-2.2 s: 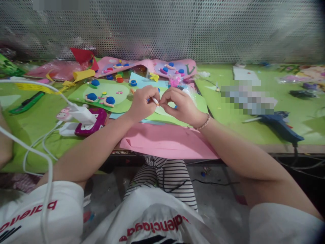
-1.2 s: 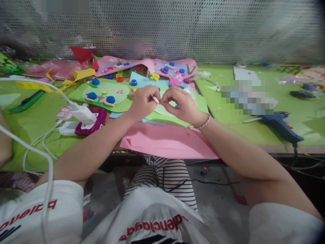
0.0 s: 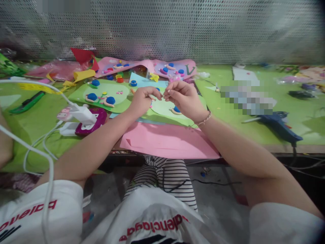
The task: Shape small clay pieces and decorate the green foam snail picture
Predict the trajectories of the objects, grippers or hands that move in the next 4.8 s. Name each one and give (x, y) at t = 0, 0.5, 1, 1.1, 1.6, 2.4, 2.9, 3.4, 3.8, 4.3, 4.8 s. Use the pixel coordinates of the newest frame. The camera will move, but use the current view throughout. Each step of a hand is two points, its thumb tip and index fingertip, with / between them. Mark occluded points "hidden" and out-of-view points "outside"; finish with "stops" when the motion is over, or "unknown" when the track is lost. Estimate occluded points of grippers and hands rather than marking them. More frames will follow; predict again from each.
small whitish-pink clay lump: (153, 98) (151, 96) (150, 93) (152, 95) (156, 91) (162, 94) (164, 95) (163, 95) (164, 90) (163, 94) (159, 100)
left hand: (152, 100)/(160, 100) (155, 98)/(156, 97) (152, 99)/(150, 94) (151, 100)/(150, 96) (156, 85)/(155, 92) (167, 93)/(162, 95) (165, 90)/(164, 94) (165, 94)/(162, 97) (164, 91)/(160, 95) (167, 95)/(165, 96) (167, 95)/(161, 99)
right hand: (165, 90)/(167, 92) (167, 88)/(172, 90) (175, 82)/(177, 84) (190, 73)/(189, 77) (200, 76)/(200, 81) (165, 91)/(165, 92) (161, 97)/(159, 87) (162, 91)/(162, 95) (172, 81)/(170, 83) (161, 98)/(156, 90) (161, 98)/(158, 98)

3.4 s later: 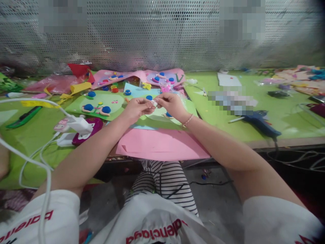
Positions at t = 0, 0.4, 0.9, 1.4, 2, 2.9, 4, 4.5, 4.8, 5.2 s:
left hand: (156, 102)/(153, 104) (154, 99)/(152, 102) (157, 103)/(156, 103) (157, 103)/(153, 106) (153, 96)/(156, 101) (149, 89)/(155, 99) (146, 88)/(152, 101) (156, 100)/(157, 104) (155, 100)/(153, 104) (155, 97)/(156, 102)
right hand: (153, 99)/(153, 102) (161, 90)/(160, 91) (153, 105)/(147, 98) (153, 105)/(150, 105) (154, 107)/(149, 97) (155, 107)/(150, 92) (162, 93)/(160, 87) (154, 107)/(149, 101) (156, 100)/(154, 100) (154, 109)/(149, 98)

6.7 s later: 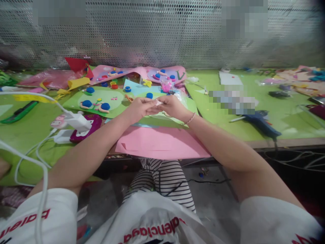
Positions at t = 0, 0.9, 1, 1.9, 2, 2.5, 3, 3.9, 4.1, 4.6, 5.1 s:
small whitish-pink clay lump: (158, 103) (153, 98) (153, 95) (152, 98) (152, 98) (156, 101) (158, 100) (159, 104) (156, 104) (153, 99) (157, 104)
left hand: (160, 101)/(159, 105) (155, 95)/(150, 97) (151, 91)/(149, 96) (154, 91)/(154, 97) (151, 87)/(155, 96) (155, 91)/(158, 100) (157, 93)/(160, 101) (159, 103)/(159, 103) (157, 101)/(156, 102) (156, 97)/(154, 98) (160, 103)/(158, 105)
right hand: (154, 105)/(156, 109) (158, 94)/(157, 95) (164, 88)/(162, 88) (163, 89)/(160, 88) (162, 92)/(158, 85) (154, 101)/(151, 99) (158, 90)/(156, 95) (152, 110)/(148, 102) (154, 107)/(149, 99) (155, 101)/(151, 96) (157, 101)/(156, 103)

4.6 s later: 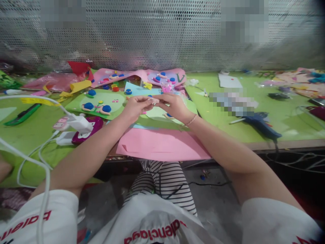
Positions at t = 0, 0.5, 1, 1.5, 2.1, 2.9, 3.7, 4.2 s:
small whitish-pink clay lump: (154, 101) (158, 106) (158, 99) (159, 106) (157, 103) (159, 103) (149, 102) (150, 99)
left hand: (157, 100)/(154, 101) (161, 105)/(159, 107) (158, 101)/(155, 105) (160, 102)/(159, 108) (155, 93)/(157, 101) (162, 104)/(162, 107) (148, 92)/(151, 100) (151, 100)/(153, 97)
right hand: (155, 103)/(151, 98) (157, 103)/(156, 105) (168, 85)/(165, 85) (156, 106)/(156, 108) (157, 102)/(154, 92) (155, 99)/(158, 107) (160, 103)/(151, 85) (175, 90)/(174, 87)

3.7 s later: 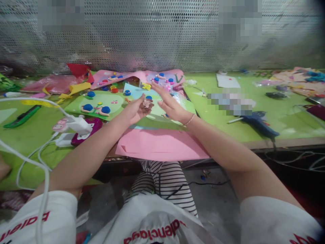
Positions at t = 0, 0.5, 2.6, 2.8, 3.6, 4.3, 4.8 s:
bright pink clay in clear wrapper: (167, 87) (167, 87) hidden (177, 84) (153, 101) (153, 102) (152, 103)
left hand: (146, 93)/(150, 101) (149, 101)/(151, 98) (151, 99)/(151, 104) (151, 99)/(150, 104) (153, 103)/(151, 104) (151, 103)/(148, 106) (153, 102)/(150, 106)
right hand: (158, 103)/(149, 86) (173, 90)/(172, 87) unknown

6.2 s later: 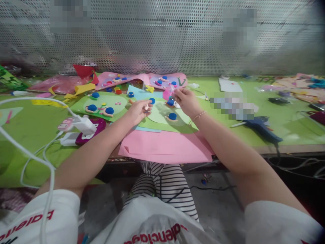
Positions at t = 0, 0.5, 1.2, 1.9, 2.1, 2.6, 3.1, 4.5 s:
small whitish-pink clay lump: (147, 107) (157, 108) (158, 107) (156, 106) (157, 103) (157, 100) (158, 103) (159, 102)
left hand: (151, 101)/(152, 103) (155, 109)/(159, 103) (155, 110)/(161, 102) (158, 102)/(155, 102) (160, 102)/(158, 102) (158, 100)/(155, 101) (160, 101)/(160, 101) (159, 101)/(155, 104)
right hand: (171, 88)/(176, 94) (156, 106)/(157, 105) (156, 105)/(154, 102) (156, 108)/(154, 103) (158, 104)/(155, 102) (161, 98)/(162, 98) (159, 101)/(157, 99) (164, 95)/(162, 97)

